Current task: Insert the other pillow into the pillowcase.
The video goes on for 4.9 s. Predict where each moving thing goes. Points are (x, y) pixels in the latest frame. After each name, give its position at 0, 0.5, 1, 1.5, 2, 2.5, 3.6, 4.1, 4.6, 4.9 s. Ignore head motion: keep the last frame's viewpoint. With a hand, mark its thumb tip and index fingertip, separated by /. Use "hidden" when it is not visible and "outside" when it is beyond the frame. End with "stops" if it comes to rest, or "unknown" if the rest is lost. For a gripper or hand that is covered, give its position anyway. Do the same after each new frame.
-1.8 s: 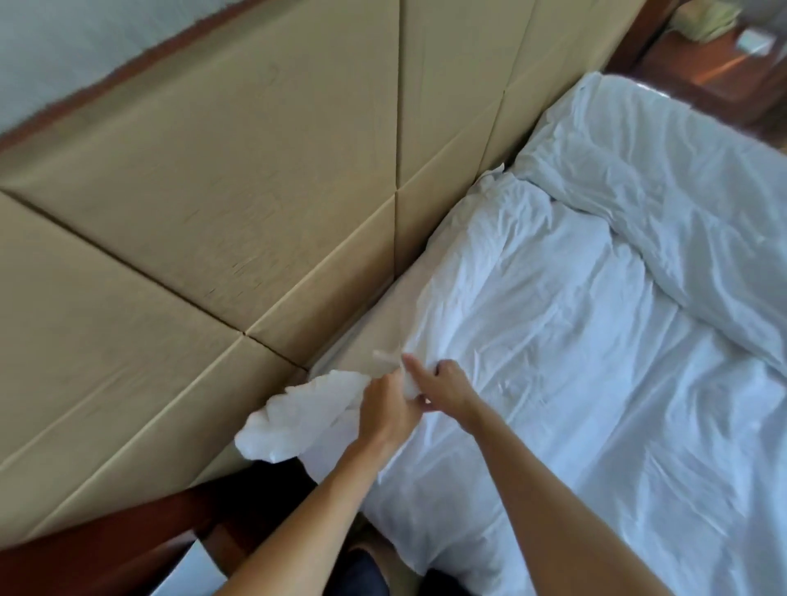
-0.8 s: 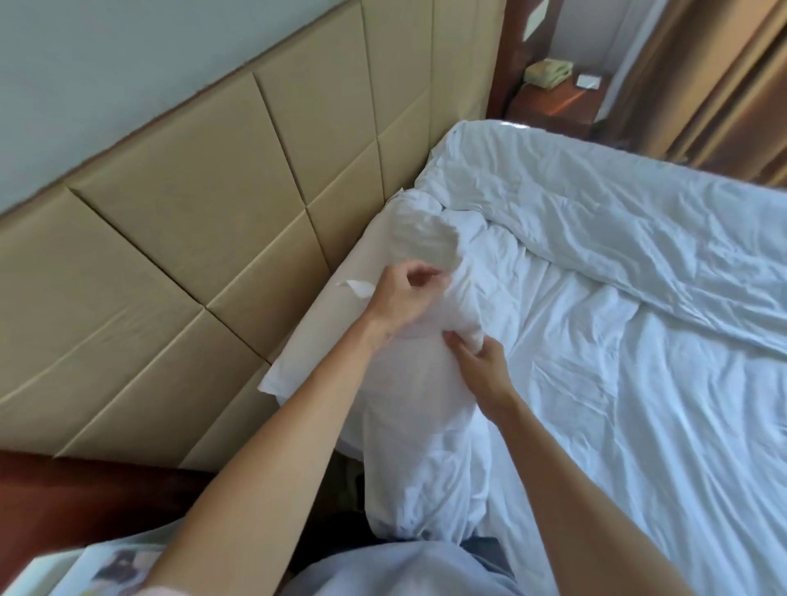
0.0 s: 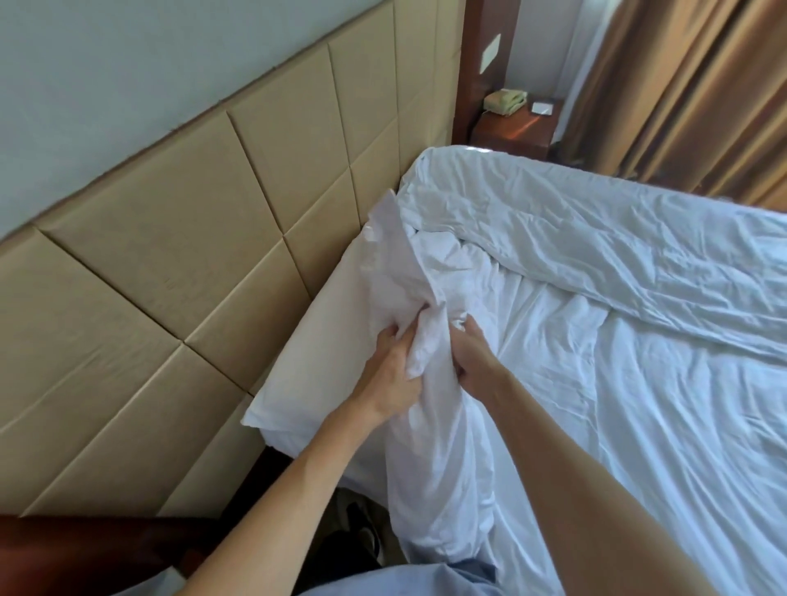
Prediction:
white duvet: (603, 362) (615, 367) (648, 375) (680, 380) (616, 320) (513, 247) (520, 138) (674, 332) stops
left hand: (435, 360)/(437, 303) (383, 355)/(451, 331) (449, 329)/(429, 319) (470, 327)/(429, 308) (428, 216)/(392, 231) (368, 172)/(374, 156) (430, 32)/(430, 29) (432, 109)/(431, 117) (395, 167)/(396, 177) (449, 222)/(448, 233)
right hand: (432, 319)/(433, 319) (431, 343)/(420, 342) (466, 356)/(478, 324) (510, 307)/(525, 348) (525, 310)/(522, 341) (533, 140)/(538, 166) (557, 34)/(559, 40) (533, 129)/(538, 134) (528, 184)/(530, 193) (597, 265)/(598, 275)

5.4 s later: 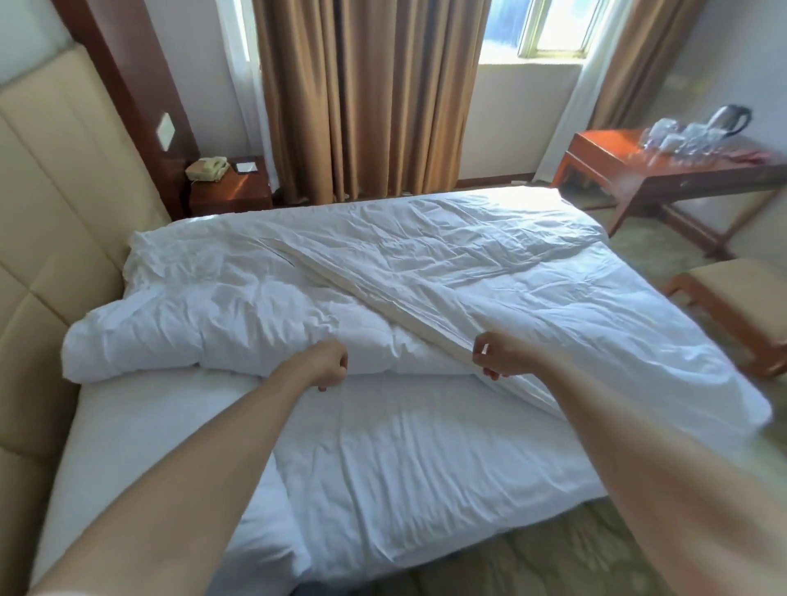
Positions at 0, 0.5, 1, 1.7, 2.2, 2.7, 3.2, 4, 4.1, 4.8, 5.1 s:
white duvet: (430, 289) (430, 289) (430, 289) (430, 289) (430, 289) (646, 335) (750, 269) (709, 172) (694, 168) (612, 128) (597, 113)
left hand: (332, 370)/(336, 381) (549, 409)/(542, 422) (610, 353)/(606, 364) (675, 389)/(680, 394) (683, 445)/(645, 462) (713, 436)/(700, 445) outside (741, 182)/(736, 186) (727, 170)/(721, 175) (622, 110)/(613, 116) (600, 103)/(594, 106)
right hand: (479, 357)/(481, 365) (674, 408)/(677, 417) (707, 336)/(710, 342) (689, 329)/(684, 332) (682, 406)/(656, 397) (712, 416)/(679, 408) outside (708, 181)/(709, 185) (693, 172)/(690, 179) (594, 124)/(591, 126) (576, 125)/(576, 124)

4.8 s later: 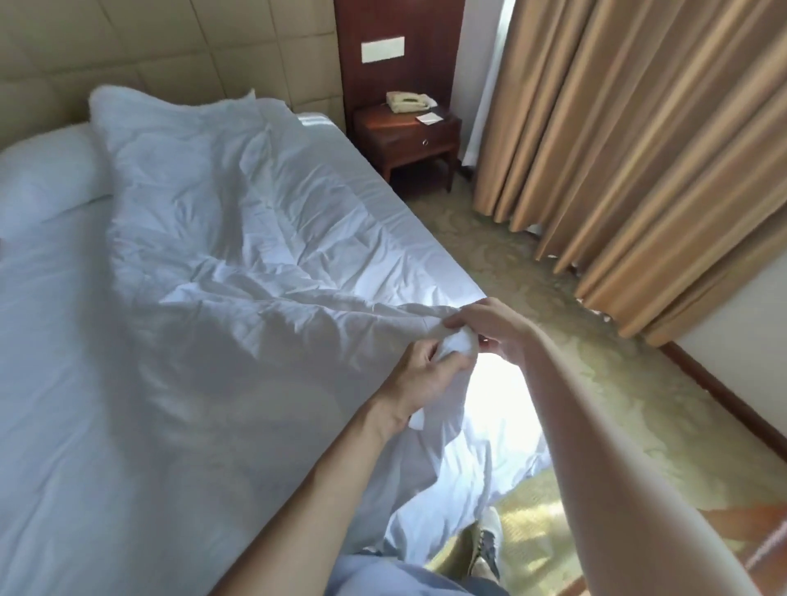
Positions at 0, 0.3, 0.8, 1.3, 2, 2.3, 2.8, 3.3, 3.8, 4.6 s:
white duvet: (295, 301) (354, 266) (355, 244) (436, 245) (556, 287) (248, 342) stops
left hand: (469, 357)/(475, 358) (484, 297)/(487, 295) (453, 330)/(443, 331) (539, 364)/(552, 366) (688, 409)/(688, 407) (671, 393)/(665, 387) (613, 234)/(617, 234) (544, 166)/(549, 160) (467, 105)/(469, 102) (377, 66)/(380, 63)
right hand: (447, 328)/(446, 324) (452, 297)/(453, 298) (392, 299)/(385, 311) (454, 303)/(460, 325) (577, 326)/(591, 336) (587, 317)/(597, 323) (566, 190)/(580, 183) (535, 123)/(541, 113) (468, 79)/(474, 68) (371, 52)/(374, 44)

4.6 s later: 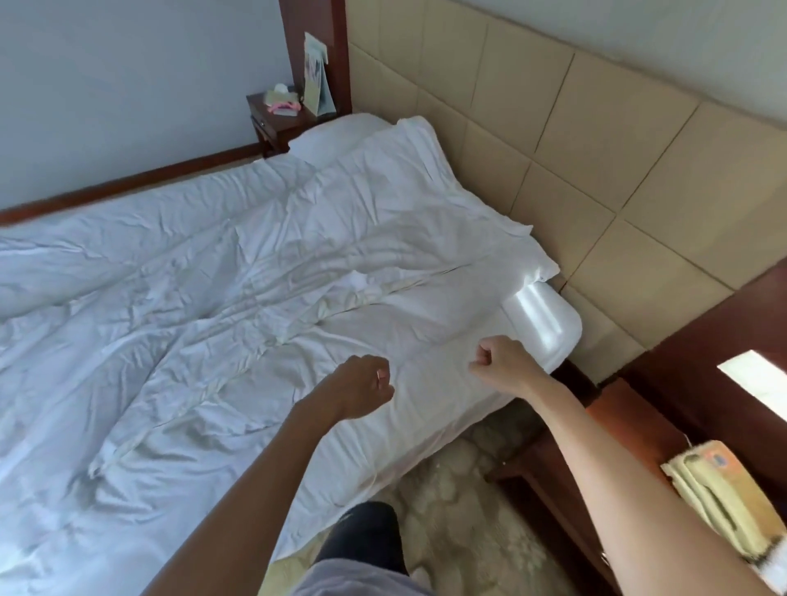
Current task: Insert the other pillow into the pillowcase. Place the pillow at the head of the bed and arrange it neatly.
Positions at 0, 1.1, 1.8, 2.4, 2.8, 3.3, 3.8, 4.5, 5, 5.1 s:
white duvet: (228, 320) (228, 320) (364, 251) (407, 241) (414, 242) (435, 223) (432, 234) (422, 222) (378, 255) (378, 256)
left hand: (392, 388)/(384, 391) (420, 264)/(412, 246) (429, 275)/(413, 257) (486, 272)/(481, 274) (489, 276)/(481, 275) (521, 243)/(511, 224) (527, 274)/(524, 250) (521, 207)/(476, 202) (454, 233)/(439, 235) (449, 233)/(432, 236)
right hand: (478, 366)/(489, 367) (457, 250)/(467, 263) (461, 248)/(474, 246) (528, 245)/(537, 251) (515, 244)/(530, 236) (532, 231)/(524, 233) (541, 262)/(543, 263) (499, 246)/(499, 235) (481, 225)/(479, 220) (470, 221)/(471, 221)

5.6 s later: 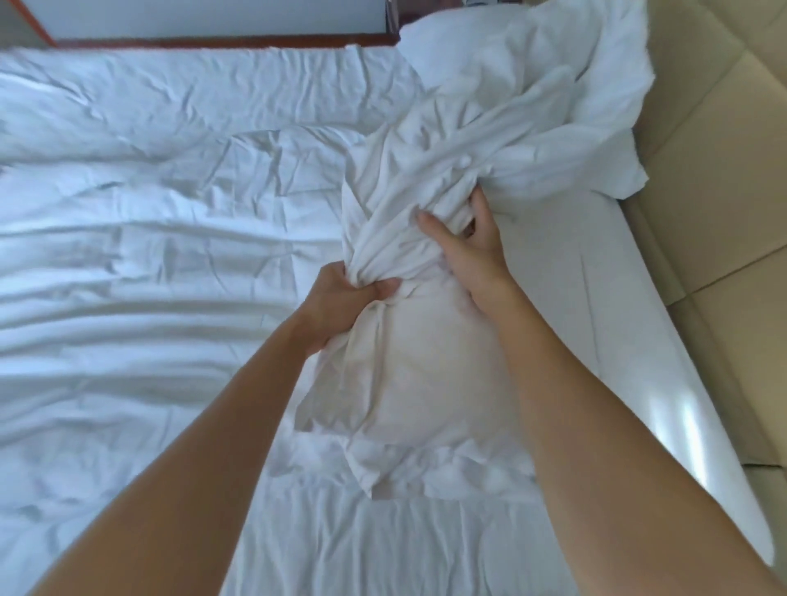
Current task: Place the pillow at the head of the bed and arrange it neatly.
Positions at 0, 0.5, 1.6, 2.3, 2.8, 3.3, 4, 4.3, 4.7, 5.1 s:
white duvet: (283, 270) (139, 307) (172, 316) (142, 318) (241, 246) stops
left hand: (399, 282)/(385, 276) (129, 335)/(142, 343) (183, 394)/(170, 406) (126, 397)/(115, 401) (171, 481)/(197, 357) (175, 446)/(213, 351) (235, 281)/(233, 203) (185, 265)/(184, 194) (219, 185)/(214, 106) (239, 227)/(234, 154)
right hand: (414, 213)/(450, 177) (172, 285)/(183, 236) (349, 474)/(343, 352) (305, 473)/(319, 360) (348, 480)/(321, 362) (332, 412)/(327, 347) (314, 271)/(325, 194) (306, 264)/(328, 202) (305, 207)/(319, 129) (307, 227)/(313, 159)

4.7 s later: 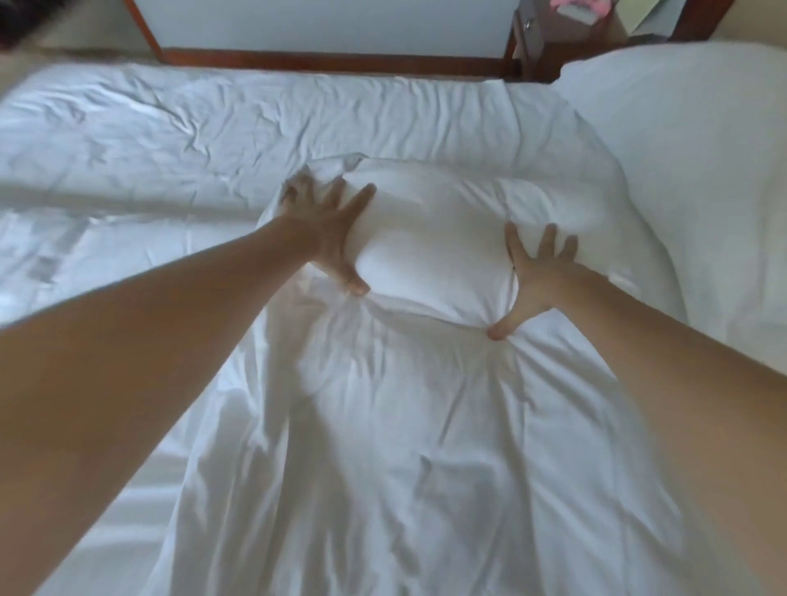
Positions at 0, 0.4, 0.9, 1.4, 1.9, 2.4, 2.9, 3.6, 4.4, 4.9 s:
white duvet: (357, 393) (357, 393) (357, 393) (357, 393) (357, 393) (357, 393) (357, 393) (357, 393) (357, 393) outside
left hand: (367, 295)/(373, 178) (365, 328)/(369, 228) (367, 310)/(373, 237) (427, 353)/(443, 259) (430, 336)/(429, 283) (387, 462)/(369, 398) outside/(310, 540) outside outside outside
right hand: (487, 343)/(512, 221) (468, 355)/(476, 247) (460, 355)/(468, 253) (464, 349)/(475, 257) (458, 344)/(486, 276) (480, 460)/(516, 410) outside/(516, 554) outside outside outside

